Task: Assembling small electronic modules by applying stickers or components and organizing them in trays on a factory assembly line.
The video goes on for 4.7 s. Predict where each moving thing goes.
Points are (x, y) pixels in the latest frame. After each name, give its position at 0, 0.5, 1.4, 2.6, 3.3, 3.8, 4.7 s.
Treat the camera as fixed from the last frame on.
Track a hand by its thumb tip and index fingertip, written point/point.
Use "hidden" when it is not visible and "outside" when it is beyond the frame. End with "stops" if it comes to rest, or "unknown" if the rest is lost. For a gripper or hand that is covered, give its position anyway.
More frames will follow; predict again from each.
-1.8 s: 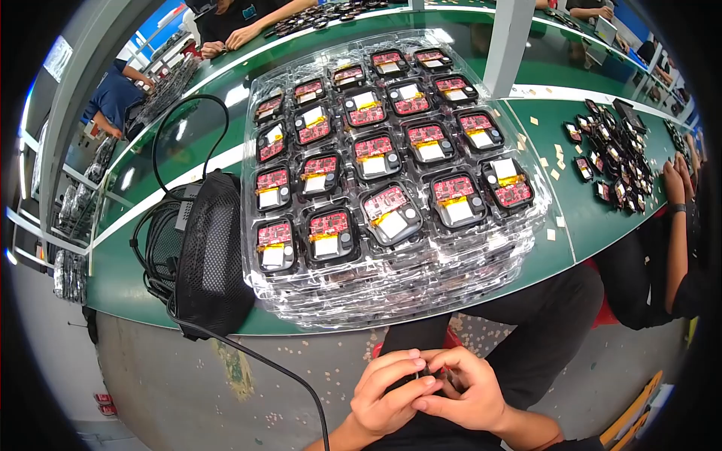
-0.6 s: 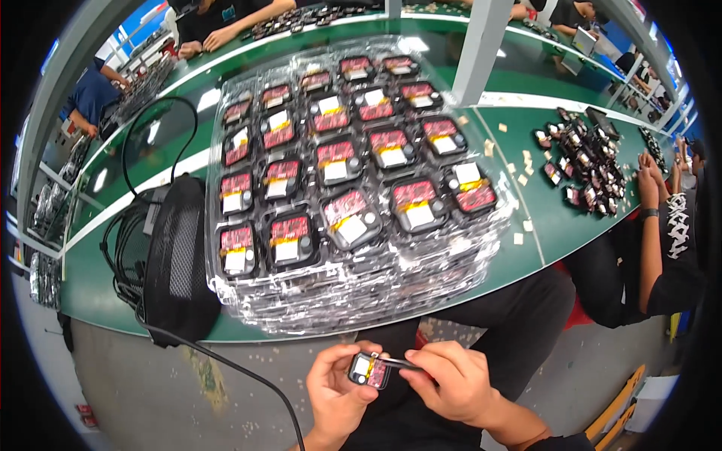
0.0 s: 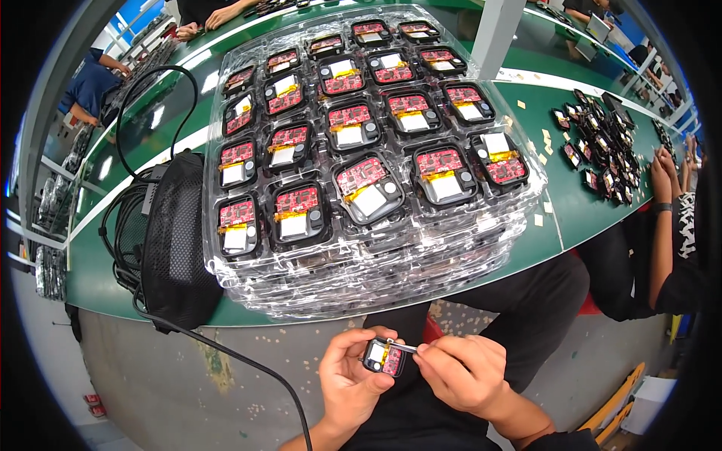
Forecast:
metal tweezers: (406, 347) (403, 345) hidden (411, 348) (440, 358) (517, 365) (472, 8)
black module with red circuit board: (385, 357) (391, 356) (393, 355) (395, 359) (395, 373) (456, 321) (404, 14)
left hand: (386, 383)/(367, 329) (400, 376)/(373, 331) (412, 381)/(377, 334) (416, 385)/(377, 339) (408, 373)/(387, 353) (418, 395)/(366, 403) (414, 389)/(404, 375)

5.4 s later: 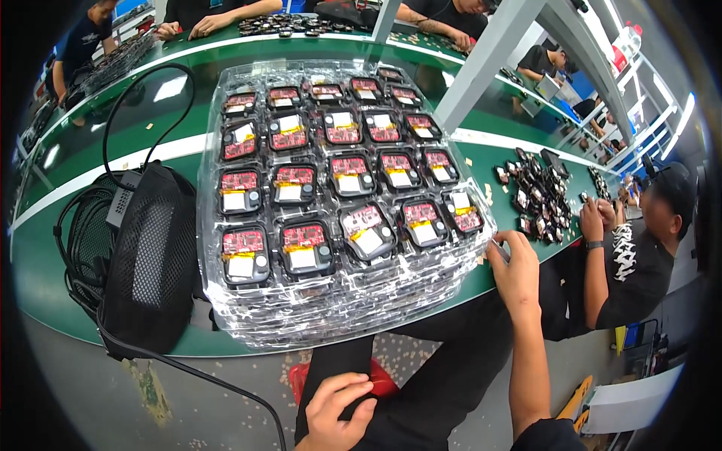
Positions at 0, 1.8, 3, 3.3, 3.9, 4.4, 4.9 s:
metal tweezers: (500, 250) (371, 369) (397, 389) (476, 398) (368, 55) (374, 83) (456, 176)
black module with red circuit board: hidden (357, 376) (379, 392) (426, 383) (354, 60) (360, 75) (357, 71)
left hand: (375, 397)/(367, 383) (353, 392)/(348, 357) (386, 397)/(373, 382) (410, 410)/(379, 395) (402, 401)/(388, 379) (397, 390)/(399, 375) (400, 393)/(401, 374)
right hand: (491, 246)/(500, 241) (383, 375)/(382, 365) (384, 402)/(389, 387) (439, 398)/(448, 378) (371, 62)/(371, 58) (410, 91)/(367, 79) (514, 194)/(510, 186)

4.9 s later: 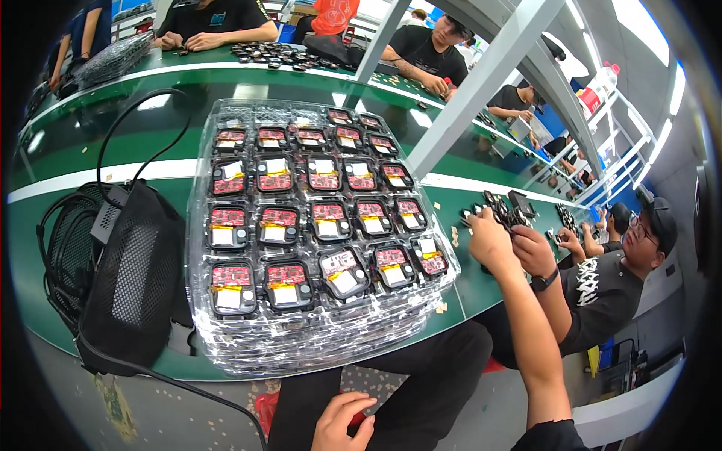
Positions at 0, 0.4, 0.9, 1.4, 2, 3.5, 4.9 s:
metal tweezers: (422, 218) (460, 274) (476, 302) (387, 417) (364, 395) stops
black module with red circuit board: hidden (453, 260) (461, 297) (376, 402) (343, 401) stops
left hand: (372, 418)/(372, 401) (376, 416)/(375, 400) (381, 412)/(381, 397) (382, 418)/(365, 382) (340, 414)/(331, 380) stops
right hand: (478, 233)/(474, 225) (450, 272)/(459, 268) (465, 305)/(466, 300) (380, 412)/(389, 405) (377, 403)/(373, 382) (376, 399)/(374, 391) (377, 398)/(371, 385)

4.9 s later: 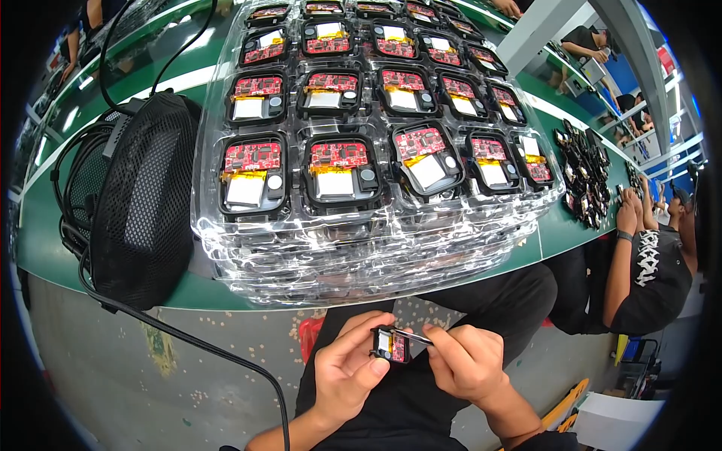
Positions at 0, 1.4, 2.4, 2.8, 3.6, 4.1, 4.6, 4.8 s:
metal tweezers: (417, 337) (484, 420) outside hidden hidden (418, 356) (419, 347) (420, 344)
black module with red circuit board: (390, 345) (434, 370) outside outside outside hidden hidden hidden
black module with red circuit board: hidden hidden hidden hidden (458, 367) (400, 353) stops
left hand: (386, 360)/(387, 316) (403, 405)/(357, 407) (409, 394)/(400, 371) (387, 376)/(378, 349) (451, 389)/(446, 362) (417, 384)/(379, 321) (412, 383)/(391, 325) (412, 382)/(394, 322)
right hand: (432, 344)/(429, 328) (456, 379)/(460, 363) outside (573, 201)/(576, 201) (461, 384)/(475, 372) (415, 369)/(427, 351) (421, 353)/(431, 338) (423, 351)/(432, 339)

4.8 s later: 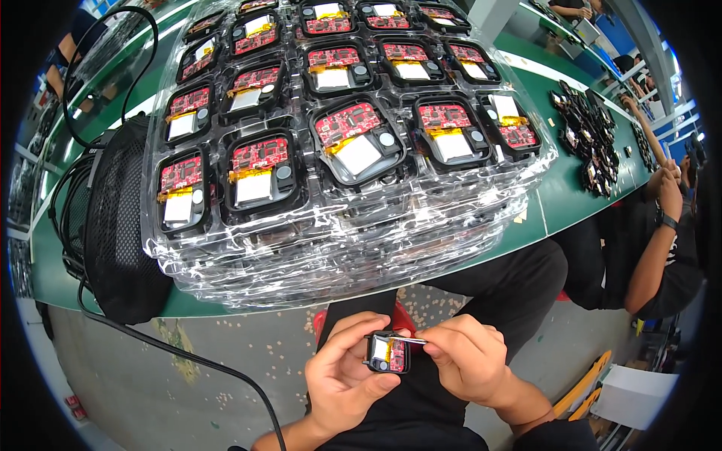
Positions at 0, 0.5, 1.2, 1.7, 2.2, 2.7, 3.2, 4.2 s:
metal tweezers: (412, 339) (411, 339) (416, 338) (415, 336) (416, 337) (412, 337) (434, 335) outside
left hand: (401, 382)/(379, 318) (398, 380)/(379, 321) (405, 377)/(388, 318) (405, 372)/(385, 318) (403, 372)/(383, 317) (406, 371)/(384, 318) (414, 384)/(383, 334) (411, 405)/(396, 409)
right hand: (416, 346)/(424, 334) (418, 341)/(426, 331) (423, 342)/(430, 331) (422, 340)/(426, 331) (423, 339)/(428, 330) (419, 339)/(424, 332) (433, 341)/(433, 332) outside

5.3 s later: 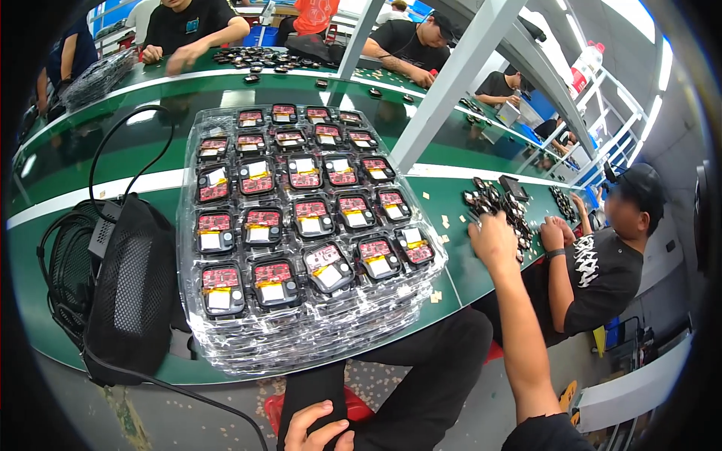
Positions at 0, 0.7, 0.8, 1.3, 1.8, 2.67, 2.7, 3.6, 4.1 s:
metal tweezers: hidden hidden hidden (389, 408) (356, 393) stops
black module with red circuit board: hidden (462, 281) (456, 339) (353, 406) (345, 403) stops
left hand: (350, 430)/(343, 421) (369, 426)/(358, 416) (372, 433)/(354, 411) (366, 433)/(344, 385) (357, 427)/(333, 382) (355, 422)/(330, 380) (354, 422)/(330, 380) (354, 420)/(330, 379) (360, 417)/(334, 377)
right hand: (473, 227)/(484, 228) (451, 303)/(481, 278) (438, 365)/(481, 325) (368, 425)/(381, 380) (380, 394)/(370, 385) (375, 392)/(364, 383) (376, 390)/(365, 382) (366, 393)/(365, 384) (371, 393)/(365, 385)

